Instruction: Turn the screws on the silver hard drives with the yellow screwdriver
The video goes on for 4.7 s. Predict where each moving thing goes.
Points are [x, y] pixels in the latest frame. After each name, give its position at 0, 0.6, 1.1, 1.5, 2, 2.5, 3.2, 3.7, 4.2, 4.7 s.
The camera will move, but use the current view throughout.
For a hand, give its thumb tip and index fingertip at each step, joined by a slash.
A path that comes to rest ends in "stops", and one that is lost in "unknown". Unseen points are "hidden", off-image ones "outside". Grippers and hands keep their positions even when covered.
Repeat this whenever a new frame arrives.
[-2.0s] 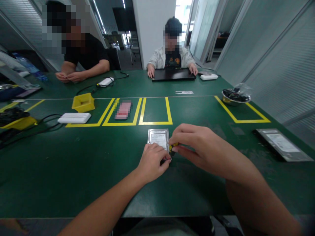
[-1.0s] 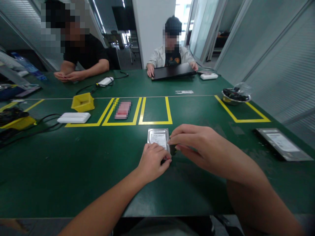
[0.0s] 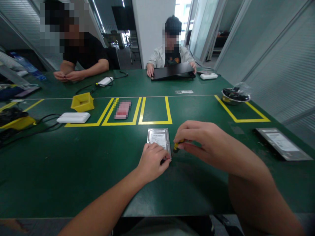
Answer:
right hand: [182, 144]/[178, 148] [185, 144]/[176, 146] [177, 143]/[175, 140] [178, 142]/[174, 142] [181, 141]/[175, 144] [178, 142]/[172, 144] [178, 143]/[175, 144] [182, 143]/[174, 147] [178, 145]/[178, 145] [178, 143]/[179, 145]

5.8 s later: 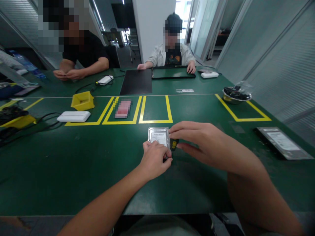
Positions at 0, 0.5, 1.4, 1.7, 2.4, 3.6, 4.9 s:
right hand: [180, 144]/[170, 144] [179, 145]/[174, 151] [179, 143]/[177, 145] [177, 145]/[181, 145] [181, 149]/[180, 151] [182, 145]/[177, 148] [181, 148]/[171, 151]

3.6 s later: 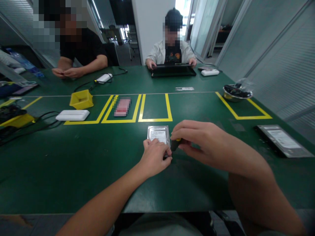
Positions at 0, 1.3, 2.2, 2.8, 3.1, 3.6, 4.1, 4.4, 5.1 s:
yellow and black screwdriver: [174, 146] [173, 148] [174, 146] [175, 146] [175, 146] [175, 145] [174, 144] [175, 145] [190, 137]
right hand: [181, 143]/[176, 147] [180, 146]/[170, 149] [182, 143]/[173, 146] [180, 142]/[174, 146] [182, 142]/[173, 147] [178, 144]/[176, 143] [176, 144]/[181, 142] [177, 146]/[177, 145] [193, 140]/[193, 134]

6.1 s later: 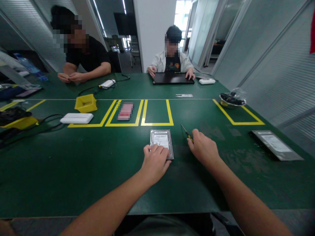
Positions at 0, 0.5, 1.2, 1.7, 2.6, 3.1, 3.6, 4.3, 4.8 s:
silver hard drive: [161, 144] [162, 143] [163, 143] [162, 144] [160, 145] [155, 144] [150, 142] [88, 148] [29, 154]
left hand: [169, 161]/[168, 157] [171, 161]/[171, 159] [174, 153]/[174, 141] [181, 145]/[172, 127] [171, 149]/[167, 125] [166, 148]/[156, 124] [161, 146]/[150, 123] unknown
right hand: [190, 139]/[193, 138] [185, 138]/[189, 135] [192, 139]/[194, 137] [188, 140]/[193, 131] stops

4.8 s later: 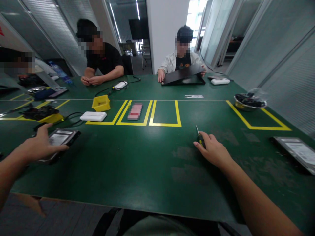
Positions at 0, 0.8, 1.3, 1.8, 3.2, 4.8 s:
silver hard drive: [56, 144] [50, 146] [52, 147] [61, 145] hidden [67, 141]
left hand: [71, 135]/[51, 125] [63, 135]/[48, 130] [64, 145]/[53, 134] [70, 143]/[61, 131] unknown

